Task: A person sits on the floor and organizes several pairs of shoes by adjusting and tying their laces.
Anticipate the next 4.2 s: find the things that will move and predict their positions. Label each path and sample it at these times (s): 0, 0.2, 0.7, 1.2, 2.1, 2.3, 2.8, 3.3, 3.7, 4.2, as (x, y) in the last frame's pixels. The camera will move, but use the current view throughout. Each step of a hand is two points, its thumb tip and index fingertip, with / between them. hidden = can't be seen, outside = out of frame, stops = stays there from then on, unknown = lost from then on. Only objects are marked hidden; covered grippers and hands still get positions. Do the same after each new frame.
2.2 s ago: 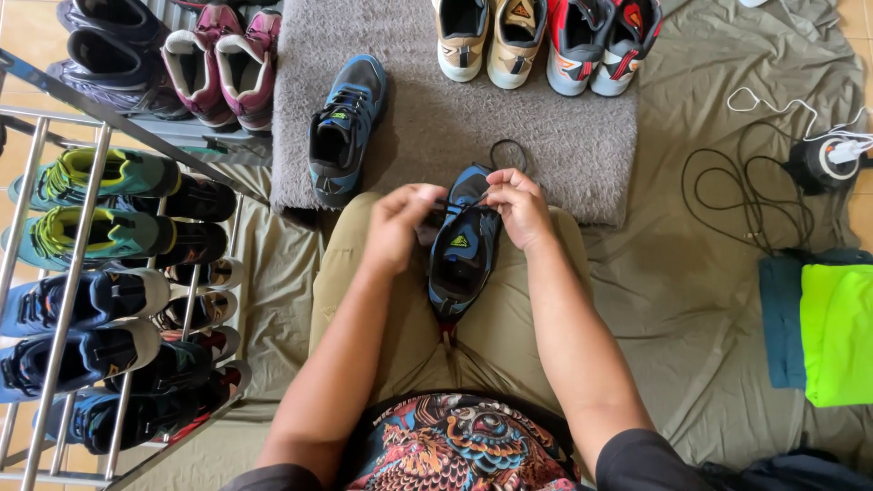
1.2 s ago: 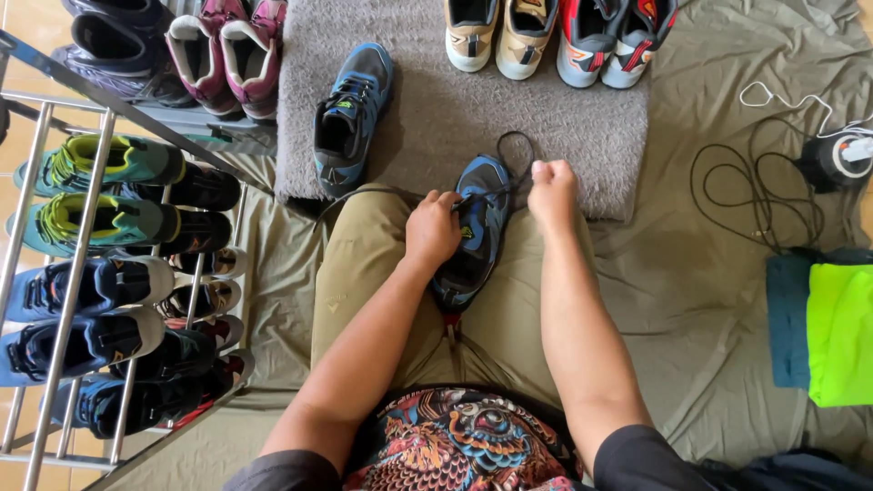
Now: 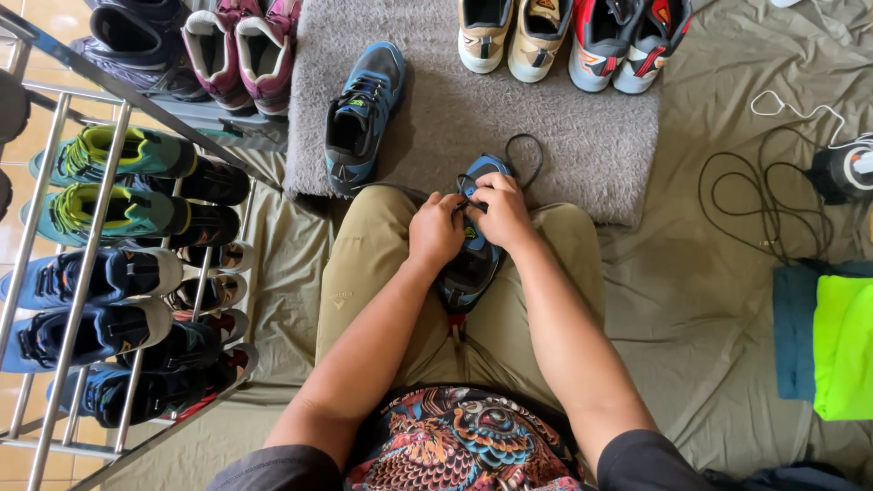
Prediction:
black shoelace: (488, 191) (495, 182) (526, 184) (529, 164) (519, 154) (518, 158) (522, 165) (520, 151) (517, 157) (518, 159)
right hand: (465, 211)/(472, 204) (484, 197)/(487, 200) (602, 173)/(602, 178) (494, 188)/(489, 177) (497, 188)/(492, 166) (473, 192)/(468, 185) (548, 168)/(548, 164) (482, 183)/(482, 182) (511, 177)/(514, 143) (528, 160)/(519, 158)

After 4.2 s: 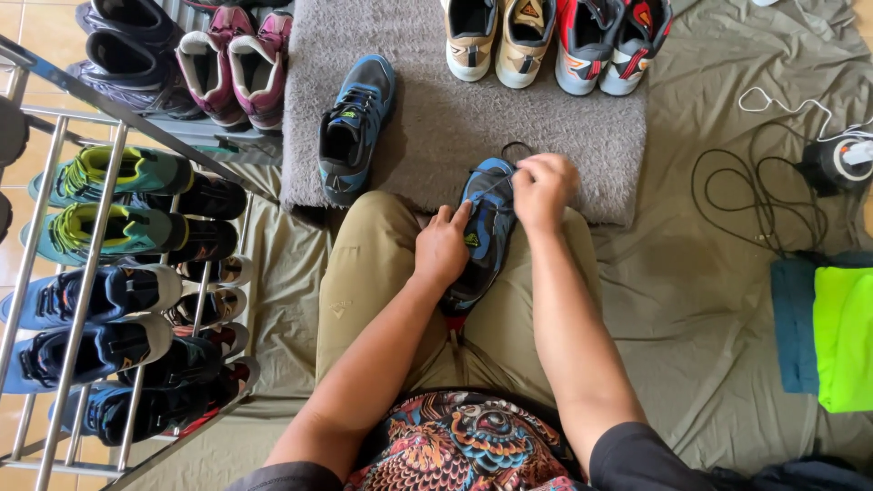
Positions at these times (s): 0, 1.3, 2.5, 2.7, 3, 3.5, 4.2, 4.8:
left hand: (456, 236)/(466, 202) (456, 236)/(464, 202) (453, 236)/(457, 202) (451, 236)/(458, 203) (451, 239)/(463, 205) (478, 203)/(474, 201) stops
right hand: (524, 167)/(515, 165) (483, 197)/(475, 189) (504, 187)/(504, 174) (501, 194)/(503, 186) (487, 205)/(503, 197) (496, 218)/(500, 218) stops

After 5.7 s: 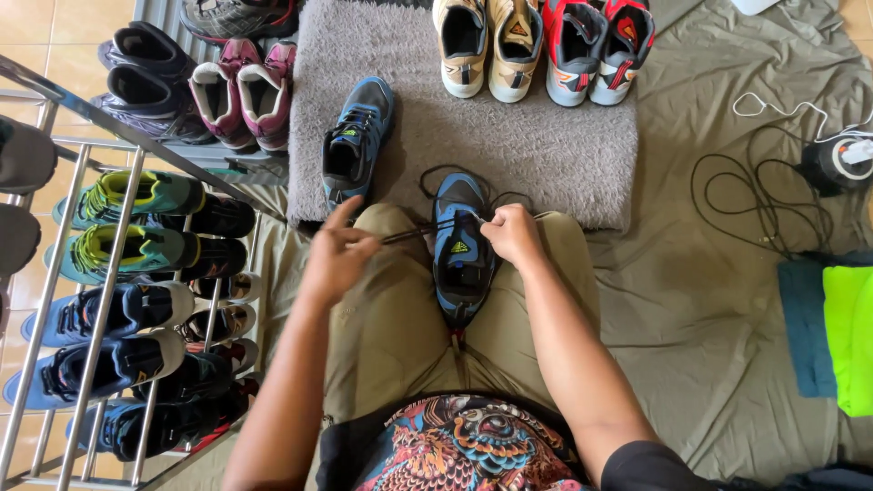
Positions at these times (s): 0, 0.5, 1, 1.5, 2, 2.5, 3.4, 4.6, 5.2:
black shoelace: (423, 226) (354, 242) (380, 228) (484, 210) (402, 220) (336, 244) (469, 188) (457, 180) (482, 172)
left hand: (373, 249)/(381, 245) (262, 271)/(261, 269) (457, 227)/(461, 219) (465, 227)/(457, 220) (410, 259)/(404, 262) (174, 305)/(179, 300) (472, 208)/(470, 200) (461, 166)/(456, 171) (471, 194)/(466, 192)
right hand: (488, 232)/(496, 237) (475, 231)/(482, 231) (492, 230)/(482, 214) (514, 181)/(521, 173) (471, 230)/(480, 229) (481, 230)/(484, 234) (527, 156)/(526, 156) (462, 185)/(458, 177) (534, 143)/(532, 146)

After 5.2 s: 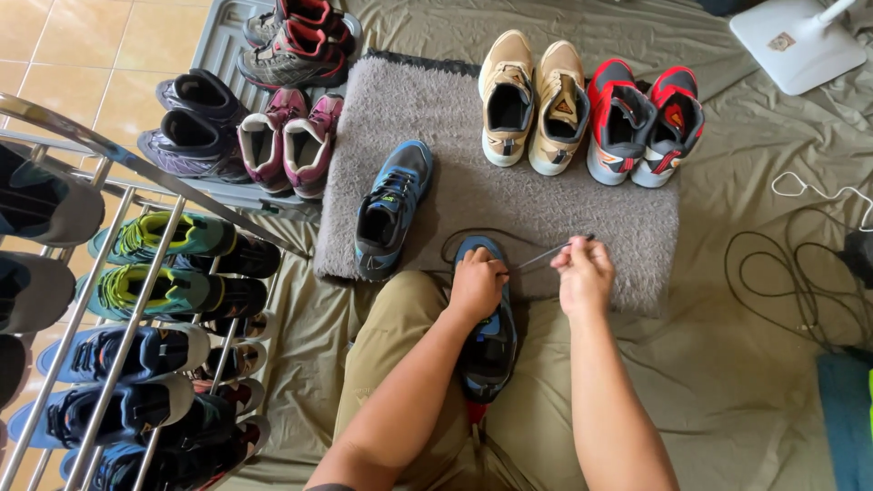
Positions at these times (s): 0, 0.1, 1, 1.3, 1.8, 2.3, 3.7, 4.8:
blue and black sneaker: (486, 325) (485, 324) (485, 323) (484, 326) (483, 323) (483, 319) (492, 368) (492, 368)
black shoelace: (522, 261) (519, 250) (514, 247) (512, 239) (520, 238) (532, 235) (526, 253) outside
left hand: (508, 279)/(503, 275) (509, 274)/(502, 274) (502, 265)/(500, 265) (510, 269)/(505, 265) (503, 272)/(496, 270) (501, 275)/(495, 273) (508, 313)/(527, 282) outside
right hand: (581, 238)/(578, 241) (543, 248)/(544, 242) (497, 269)/(501, 261) (502, 267)/(503, 271) (505, 255)/(508, 255) (576, 233)/(568, 237) (511, 299)/(518, 314) outside

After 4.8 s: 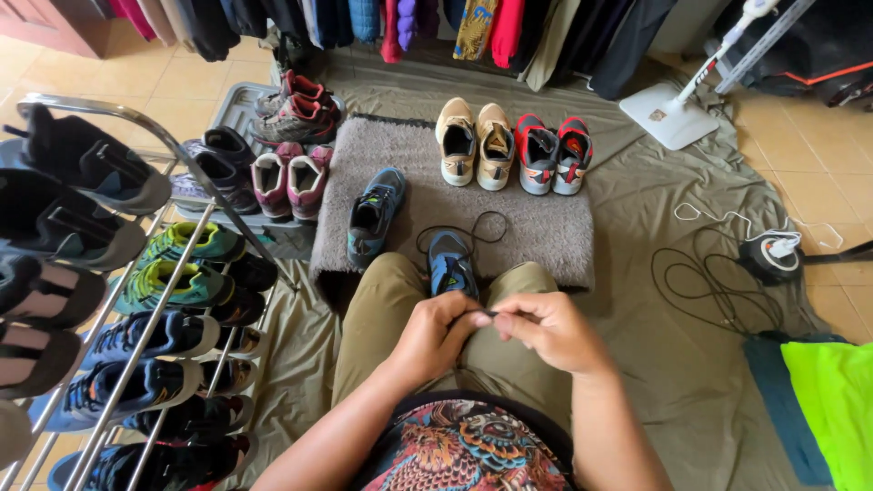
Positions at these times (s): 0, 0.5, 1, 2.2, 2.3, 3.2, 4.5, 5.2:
black shoelace: (480, 280) (469, 282) (453, 266) (503, 299) (503, 298) (473, 313) (510, 322) (505, 292)
left hand: (484, 318)/(486, 318) (416, 231)/(444, 248) (396, 232)/(424, 236) (474, 297)/(474, 281) (469, 299)/(467, 281) (428, 306)/(443, 310) (497, 361)/(505, 320) (476, 290)/(477, 279)
right hand: (495, 321)/(493, 326) (488, 295)/(488, 295) (479, 291)/(476, 293) (544, 295)/(539, 303) (544, 298)/(539, 303) (511, 314)/(497, 303) (565, 306)/(557, 310) (546, 289)/(539, 290)

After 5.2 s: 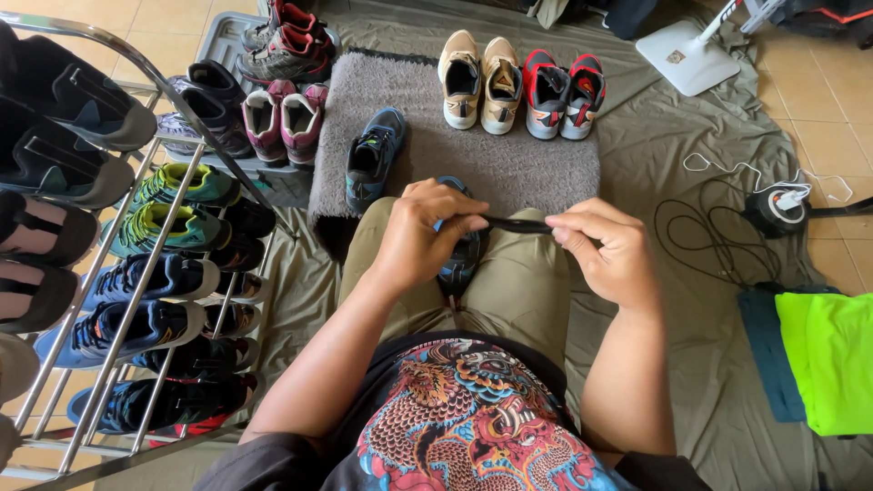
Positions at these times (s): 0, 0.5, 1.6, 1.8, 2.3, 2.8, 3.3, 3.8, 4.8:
black shoelace: (516, 225) (529, 294) (463, 271) (464, 268) (479, 284) (487, 260) (489, 273) (480, 267) (479, 261)
left hand: (486, 222)/(487, 211) (521, 293)/(514, 293) (457, 271)/(453, 273) (434, 277)/(436, 272) (489, 260)/(503, 249) (463, 253)/(464, 269) (475, 271)/(465, 274) (470, 255)/(470, 250) (465, 261)/(473, 246)
right hand: (558, 222)/(550, 223) (519, 331)/(500, 263) (483, 273)/(468, 262) (501, 271)/(489, 257) (479, 280)/(472, 282) (512, 270)/(504, 263) (510, 281)/(502, 273) (477, 293)/(484, 288) (484, 256)/(487, 270)

